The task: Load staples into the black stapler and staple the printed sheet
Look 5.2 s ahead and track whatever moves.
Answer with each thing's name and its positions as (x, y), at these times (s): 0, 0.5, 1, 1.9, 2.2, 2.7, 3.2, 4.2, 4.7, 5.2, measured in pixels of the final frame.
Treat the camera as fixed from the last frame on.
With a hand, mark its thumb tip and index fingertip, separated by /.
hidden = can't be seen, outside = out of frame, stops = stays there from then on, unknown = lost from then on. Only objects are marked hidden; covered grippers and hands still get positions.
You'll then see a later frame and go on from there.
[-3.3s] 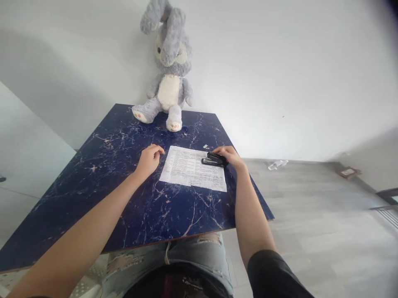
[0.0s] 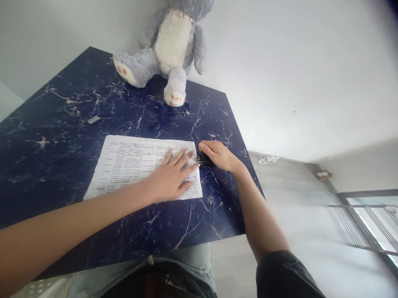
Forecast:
right hand: (200, 143)/(205, 155) (199, 144)/(202, 157) (198, 146)/(200, 159) (192, 148)/(196, 157) (198, 145)/(199, 155) (201, 144)/(199, 155) (197, 147)/(198, 157) (191, 150)/(195, 155) (205, 141)/(204, 155) (215, 134)/(204, 152)

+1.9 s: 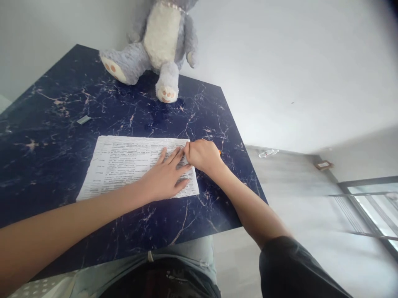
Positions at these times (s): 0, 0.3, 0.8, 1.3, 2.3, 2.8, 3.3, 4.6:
black stapler: (193, 153) (193, 152) (197, 154) (193, 154) (197, 152) (199, 151) (205, 149) (192, 156)
left hand: (188, 179)/(193, 165) (189, 179)/(195, 162) (189, 179)/(197, 162) (189, 179)/(198, 161) (189, 179)/(196, 164) (188, 179)/(195, 163) (186, 174)/(192, 162) (182, 168)/(181, 160)
right hand: (187, 143)/(192, 152) (192, 140)/(194, 150) (195, 139)/(194, 150) (191, 141)/(193, 152) (185, 145)/(190, 150) (199, 135)/(199, 150) (208, 127)/(198, 146) (186, 161)/(187, 156)

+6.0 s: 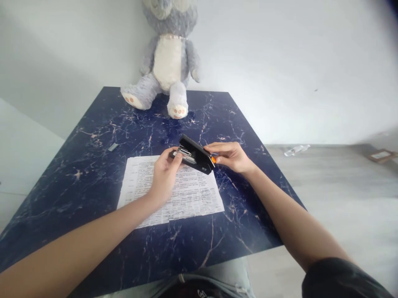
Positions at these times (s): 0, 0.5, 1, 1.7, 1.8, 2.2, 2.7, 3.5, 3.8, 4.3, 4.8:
black stapler: (194, 156) (192, 154) (195, 153) (205, 168) (204, 167) (194, 156) (190, 153) (192, 159) (200, 167) stops
left hand: (181, 154)/(182, 150) (181, 154)/(180, 149) (183, 156)/(182, 150) (198, 170)/(198, 165) (196, 168)/(196, 163) (178, 155)/(179, 153) (174, 150)/(174, 149) (184, 160)/(184, 156) (198, 174)/(196, 167) (198, 173)/(196, 170) (201, 178)/(200, 170)
right hand: (215, 164)/(207, 150) (210, 154)/(193, 153) (213, 152)/(195, 147) (202, 168)/(203, 167) (204, 169)/(201, 159) (207, 156)/(190, 154) (207, 156)/(195, 156) (206, 164)/(194, 156) (200, 168)/(203, 162) (202, 171)/(204, 164) (207, 167)/(207, 164)

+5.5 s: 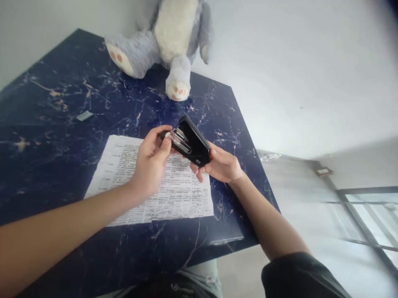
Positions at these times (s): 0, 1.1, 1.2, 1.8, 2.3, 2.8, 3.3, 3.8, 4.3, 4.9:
black stapler: (190, 142) (171, 141) (171, 140) (171, 141) (170, 142) (169, 142) (173, 144) (187, 153) (192, 166) (193, 164)
left hand: (172, 137)/(173, 130) (174, 133)/(177, 139) (174, 133)/(177, 140) (175, 140)/(176, 141) (177, 143)/(174, 140) (179, 144)/(174, 141) (187, 151)/(174, 136) (186, 156)/(181, 153) (202, 175)/(192, 164) (201, 176)/(190, 164)
right hand: (212, 149)/(190, 144) (185, 158)/(179, 159) (183, 159)/(177, 159) (183, 162)/(178, 167) (182, 163)/(177, 169) (183, 164)/(176, 169) (190, 160)/(174, 163) (201, 162)/(185, 150) (200, 166)/(197, 162) (199, 172)/(196, 161)

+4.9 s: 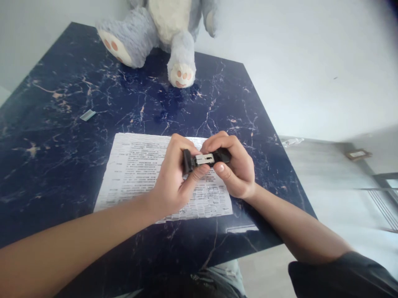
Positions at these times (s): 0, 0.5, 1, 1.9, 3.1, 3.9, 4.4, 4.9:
black stapler: (206, 160) (207, 167) (208, 169) (206, 170) (226, 189) (228, 195) (226, 184) (227, 191)
left hand: (217, 175)/(202, 160) (215, 176)/(205, 163) (215, 176)/(207, 165) (211, 178)/(202, 166) (231, 197)/(217, 191) (250, 225)/(237, 185) (233, 205)/(217, 180) (233, 209)/(216, 187)
right hand: (215, 169)/(209, 156) (209, 176)/(210, 168) (210, 179)/(212, 171) (209, 181)/(211, 173) (236, 150)/(219, 168) (230, 154)/(216, 171) (245, 145)/(237, 173) (242, 160)/(242, 194)

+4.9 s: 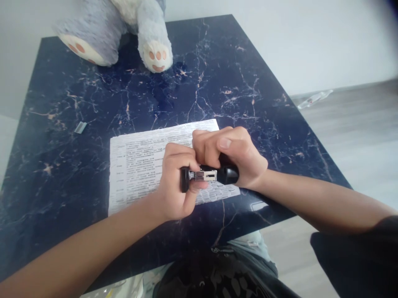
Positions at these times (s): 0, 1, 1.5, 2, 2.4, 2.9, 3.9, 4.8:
black stapler: (210, 175) (210, 174) (187, 152) (193, 147) (194, 138) (194, 138) (186, 132) (221, 165)
left hand: (219, 191)/(200, 171) (216, 188)/(203, 173) (182, 159)/(180, 150) (187, 153)/(181, 139) (187, 140)/(185, 126) (186, 137)/(186, 130) (185, 135)/(179, 124) (194, 151)/(191, 138)
right hand: (216, 137)/(230, 174) (227, 130)/(227, 172) (187, 173)/(191, 152) (194, 154)/(193, 150) (206, 144)/(195, 147) (196, 139)/(190, 145) (199, 133)/(199, 147) (199, 144)/(208, 148)

